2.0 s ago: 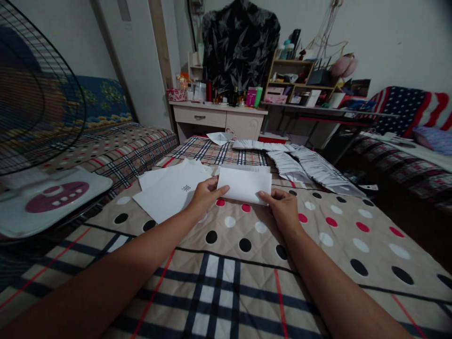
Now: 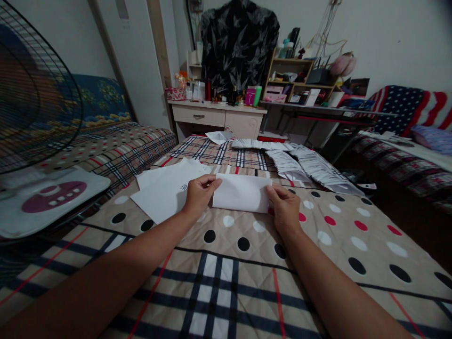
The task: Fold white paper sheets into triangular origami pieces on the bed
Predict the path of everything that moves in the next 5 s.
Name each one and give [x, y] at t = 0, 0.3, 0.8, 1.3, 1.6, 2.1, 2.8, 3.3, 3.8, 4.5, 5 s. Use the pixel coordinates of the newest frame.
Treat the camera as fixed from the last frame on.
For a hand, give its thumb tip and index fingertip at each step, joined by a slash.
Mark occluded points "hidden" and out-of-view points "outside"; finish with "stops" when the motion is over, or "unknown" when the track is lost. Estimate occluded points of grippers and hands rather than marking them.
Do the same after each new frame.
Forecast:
white paper sheet: [242, 193] [243, 194] [244, 195] [244, 196] [244, 197] [243, 205] [242, 207] [246, 207] [248, 206] [235, 206] [236, 205]
left hand: [222, 180]/[221, 181] [223, 181]/[221, 180] [224, 182]/[221, 181] [225, 181]/[220, 183] [225, 182]/[216, 179] [224, 191]/[219, 183] [226, 195]/[233, 196] [238, 208]/[236, 196] [233, 212]/[240, 196] [224, 199]/[230, 195] [196, 190]/[205, 179]
right hand: [267, 186]/[264, 186] [266, 187]/[269, 190] [267, 187]/[275, 192] [267, 186]/[274, 191] [267, 187]/[274, 191] [259, 196]/[268, 193] [261, 199]/[265, 199] [265, 194]/[268, 192] [203, 190]/[224, 177] [240, 204]/[250, 189] [243, 204]/[259, 187]

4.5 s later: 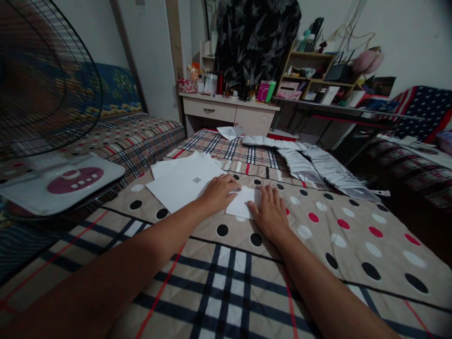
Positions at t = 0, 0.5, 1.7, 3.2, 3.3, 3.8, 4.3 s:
white paper sheet: [246, 202] [246, 201] [252, 177] [265, 175] [262, 179] [263, 179] [265, 172]
left hand: [236, 194]/[241, 190] [208, 183]/[217, 174] unknown
right hand: [251, 201]/[262, 187] [255, 200]/[272, 185] [281, 183]/[284, 180] [288, 182]/[288, 195] [287, 181]/[288, 193] [280, 186]/[279, 183] [278, 183]/[277, 184]

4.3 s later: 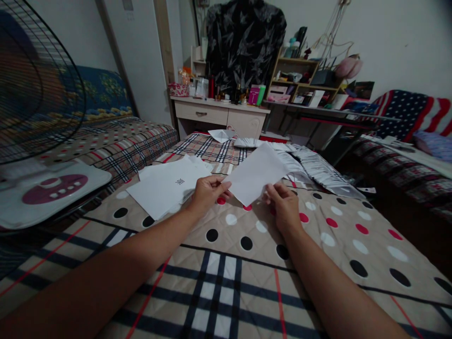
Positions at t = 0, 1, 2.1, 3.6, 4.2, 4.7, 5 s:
white paper sheet: [254, 174] [246, 205] [254, 189] [249, 190] [243, 188] [241, 193] [241, 194]
left hand: [234, 183]/[230, 187] [226, 178]/[224, 181] [224, 176]/[224, 178] [230, 182]/[223, 176] [222, 174]/[221, 171] [223, 175]/[220, 175] [223, 175]/[220, 177]
right hand: [267, 185]/[267, 186] [254, 194]/[251, 186] [267, 186]/[258, 187] [269, 185]/[268, 185] [261, 190]/[259, 190] [262, 189]/[261, 192] [263, 189]/[264, 195]

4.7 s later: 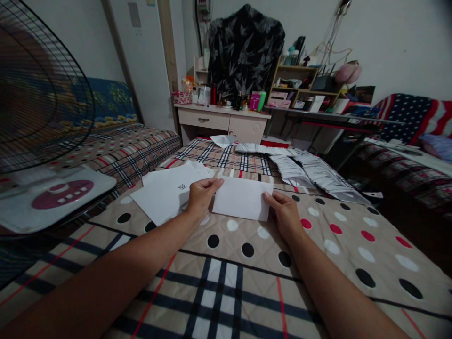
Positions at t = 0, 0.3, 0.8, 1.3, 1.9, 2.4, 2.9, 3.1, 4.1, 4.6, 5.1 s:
white paper sheet: [242, 199] [242, 200] [241, 203] [242, 210] [246, 211] [239, 209] [255, 213] [240, 207] [239, 204] [248, 200] [244, 206]
left hand: [224, 180]/[221, 180] [224, 180]/[221, 183] [224, 182]/[215, 182] [224, 195]/[228, 190] [234, 200]/[232, 197] [231, 198]/[233, 196] [228, 198]/[230, 196] [228, 199]/[231, 196] [222, 191]/[227, 188] [231, 192]/[236, 181] [236, 205]/[241, 206]
right hand: [263, 194]/[262, 197] [264, 194]/[265, 200] [263, 197]/[264, 205] [263, 204]/[263, 209] [261, 206]/[264, 209] [242, 189]/[250, 176] [220, 202]/[236, 190] [234, 209]/[249, 194] [242, 223]/[235, 213] [265, 210]/[257, 204] [259, 217]/[250, 212]

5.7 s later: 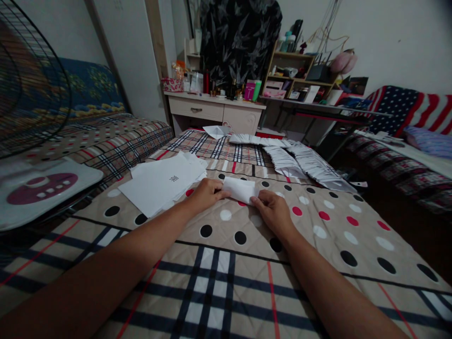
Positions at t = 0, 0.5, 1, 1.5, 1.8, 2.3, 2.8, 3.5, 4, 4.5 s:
left hand: [230, 194]/[227, 198] [230, 186]/[224, 190] [234, 188]/[225, 188] [234, 180]/[231, 180] [237, 181]/[232, 185] [233, 177]/[231, 182] [233, 178]/[231, 178] [234, 177]/[232, 177] [237, 180]/[231, 181] [235, 180]/[227, 179]
right hand: [252, 197]/[254, 207] [252, 194]/[253, 198] [252, 193]/[252, 197] [252, 188]/[254, 193] [257, 182]/[257, 187] [259, 182]/[259, 185] [259, 183]/[260, 186] [260, 182]/[265, 189] [263, 181]/[268, 189] [263, 182]/[270, 188]

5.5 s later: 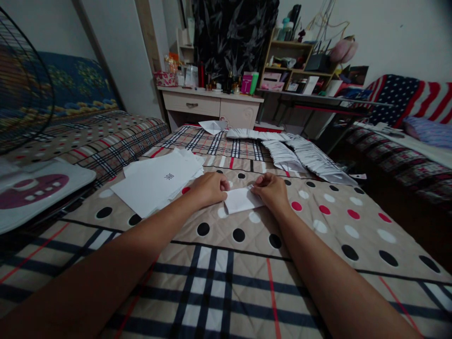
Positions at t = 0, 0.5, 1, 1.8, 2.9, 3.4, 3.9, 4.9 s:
white paper sheet: [242, 200] [244, 202] [254, 198] [237, 206] [237, 210] [271, 182] [253, 188] [243, 184]
left hand: [223, 195]/[230, 191] [244, 203]/[251, 198] unknown
right hand: [253, 188]/[257, 184] [254, 188]/[256, 186] [212, 195]/[228, 168] [244, 196]/[246, 179] [245, 191]/[248, 196] [278, 176]/[278, 184] [267, 180]/[264, 176] [257, 185]/[255, 192]

